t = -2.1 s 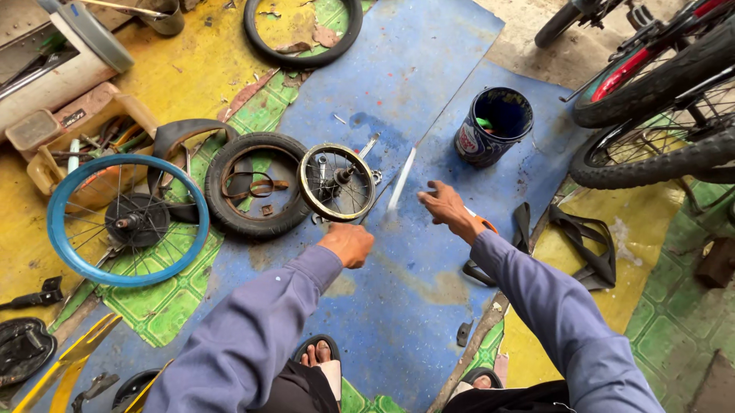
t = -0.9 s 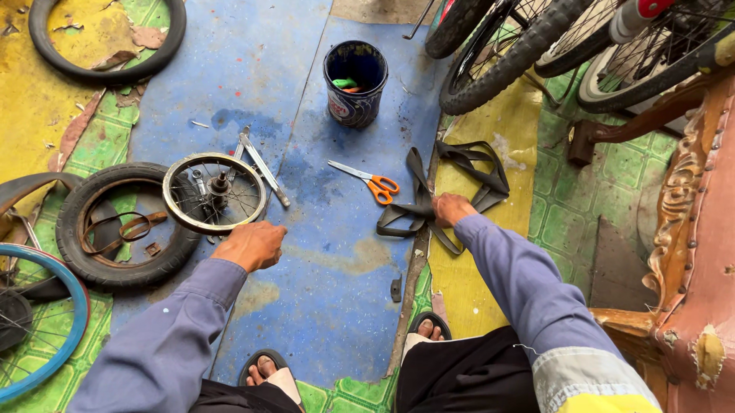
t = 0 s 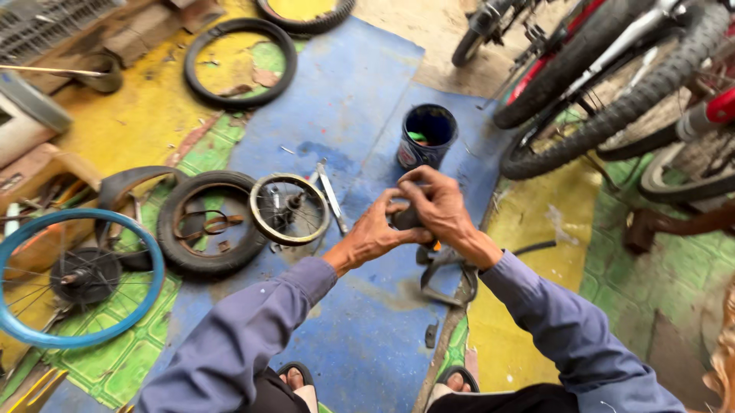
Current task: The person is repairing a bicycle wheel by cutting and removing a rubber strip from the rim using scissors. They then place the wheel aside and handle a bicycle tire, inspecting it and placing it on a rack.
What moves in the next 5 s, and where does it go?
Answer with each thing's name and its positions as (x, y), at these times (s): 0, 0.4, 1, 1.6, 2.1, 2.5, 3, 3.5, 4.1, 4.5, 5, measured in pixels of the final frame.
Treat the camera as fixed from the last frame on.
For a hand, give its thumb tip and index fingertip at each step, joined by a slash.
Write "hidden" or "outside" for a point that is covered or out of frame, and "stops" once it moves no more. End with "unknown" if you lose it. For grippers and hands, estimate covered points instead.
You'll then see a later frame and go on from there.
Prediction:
long cut black inner tube strip: (423, 235) (412, 193) outside hidden hidden hidden hidden hidden hidden hidden hidden
left hand: (425, 239)/(411, 198) (413, 135)/(417, 140) outside unknown
right hand: (403, 188)/(401, 186) (405, 205)/(395, 187) (439, 143)/(435, 144) outside unknown

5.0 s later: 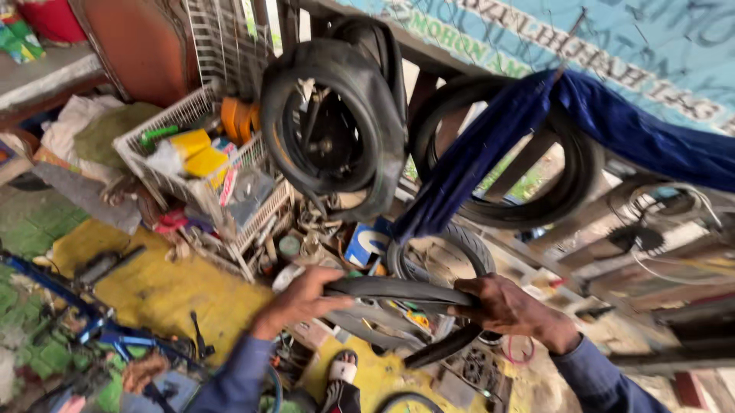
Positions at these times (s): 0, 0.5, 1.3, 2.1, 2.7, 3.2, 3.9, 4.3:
long cut black inner tube strip: (400, 296) (334, 16) hidden hidden hidden hidden hidden hidden
flat black inner tube with grey scuff patch: (385, 161) (385, 161) (385, 161) (401, 140) (398, 119) (379, 111) (357, 102) (352, 113)
left hand: (348, 299)/(342, 276) (295, 12)/outside (330, 79)/(323, 58) (336, 74)/(348, 47) (334, 74)/(351, 50) (337, 85)/(360, 49) (349, 69)/(342, 68) (337, 65)/(343, 56)
right hand: (447, 311)/(458, 300) (414, 82)/(432, 84) (414, 122)/(416, 111) (413, 54)/(417, 58) (369, 21)/(382, 34) unknown

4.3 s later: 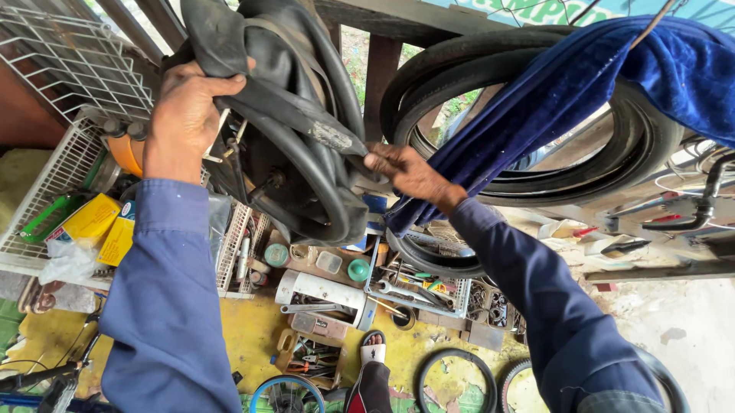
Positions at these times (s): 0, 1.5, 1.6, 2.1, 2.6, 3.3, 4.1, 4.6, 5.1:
flat black inner tube with grey scuff patch: (293, 112) (276, 138) (263, 129) (227, 139) (243, 129) (230, 164) (241, 184) (246, 207) (226, 209)
wide black inner tube with green stripe: (287, 69) (287, 69) (287, 69) (287, 69) (287, 69) (250, 69) (267, 99) (283, 112) (273, 107)
left hand: (243, 81)/(245, 61) (218, 75)/(213, 64) (204, 72)/(203, 60) (197, 55)/(207, 50) (179, 74)/(185, 75) (144, 104)/(149, 111) (181, 111)/(190, 123) (192, 155)/(217, 176) (172, 169)/(192, 177)
right hand: (369, 163)/(362, 150) (325, 196)/(327, 162) (323, 177)/(305, 147) (257, 166)/(252, 137) (264, 129)/(279, 137) (277, 88)/(279, 80) (283, 142)/(293, 154) (299, 156)/(315, 151) (352, 248)/(348, 243)

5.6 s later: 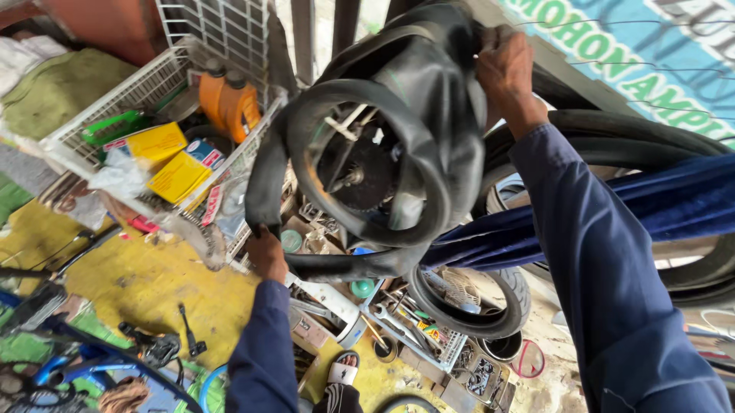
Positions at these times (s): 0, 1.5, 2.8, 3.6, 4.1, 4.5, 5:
flat black inner tube with grey scuff patch: (276, 229) (297, 280) (328, 317) (440, 401) outside outside outside
left hand: (259, 214)/(266, 236) (298, 271)/(311, 284) (342, 302)/(351, 309) (467, 400)/(461, 395) outside outside outside

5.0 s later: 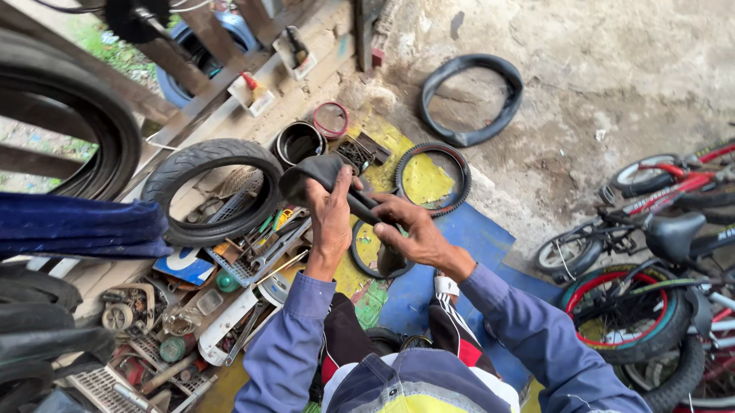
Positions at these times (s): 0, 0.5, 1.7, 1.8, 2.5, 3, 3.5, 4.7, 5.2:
flat black inner tube with grey scuff patch: (342, 193) (364, 197) (425, 226) (423, 219) (405, 198) (439, 228) (447, 216) (531, 210) (604, 206)
left hand: (345, 167)/(339, 171) (364, 171)/(351, 168) (411, 179)/(410, 195) (408, 177)/(402, 196) (340, 146)/(346, 148) (426, 191)/(429, 197) (409, 170)/(413, 169) (503, 218)/(490, 163) (567, 200)/(562, 150)
right hand: (378, 234)/(376, 217) (400, 234)/(395, 227) (438, 228)/(437, 229) (439, 224)/(438, 225) (436, 225)/(446, 229) (440, 193)/(444, 200) (490, 250)/(491, 242) (535, 183)/(524, 193) (625, 176)/(623, 199)

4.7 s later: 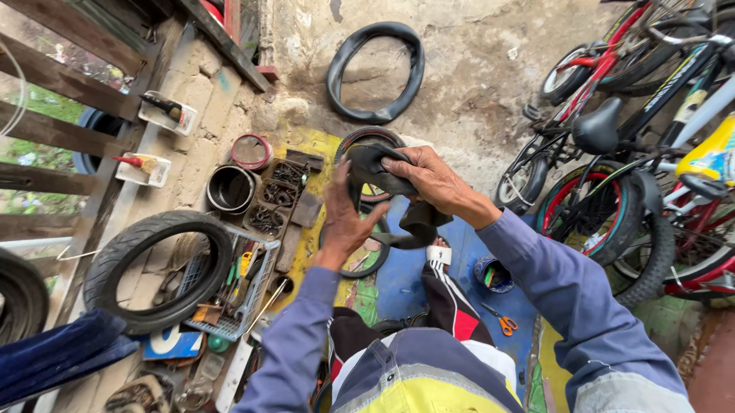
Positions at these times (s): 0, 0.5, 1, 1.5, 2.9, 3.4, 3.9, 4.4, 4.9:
flat black inner tube with grey scuff patch: (396, 189) (443, 164) (439, 165) (432, 173) (470, 134) (451, 43) outside (394, 15) (374, 65)
left hand: (384, 203)/(343, 161) (426, 166)/(394, 124) (429, 172)/(427, 168) (411, 180)/(411, 172) (440, 103)/(464, 96) (355, 29)/(378, 16) outside (417, 20)/(402, 22) (395, 72)/(387, 78)
right hand: (387, 163)/(386, 175) (447, 129)/(456, 151) (474, 108)/(483, 125) (451, 128)/(455, 147) (462, 166)/(456, 96) outside outside (417, 32)/(401, 12) (408, 68)/(396, 69)

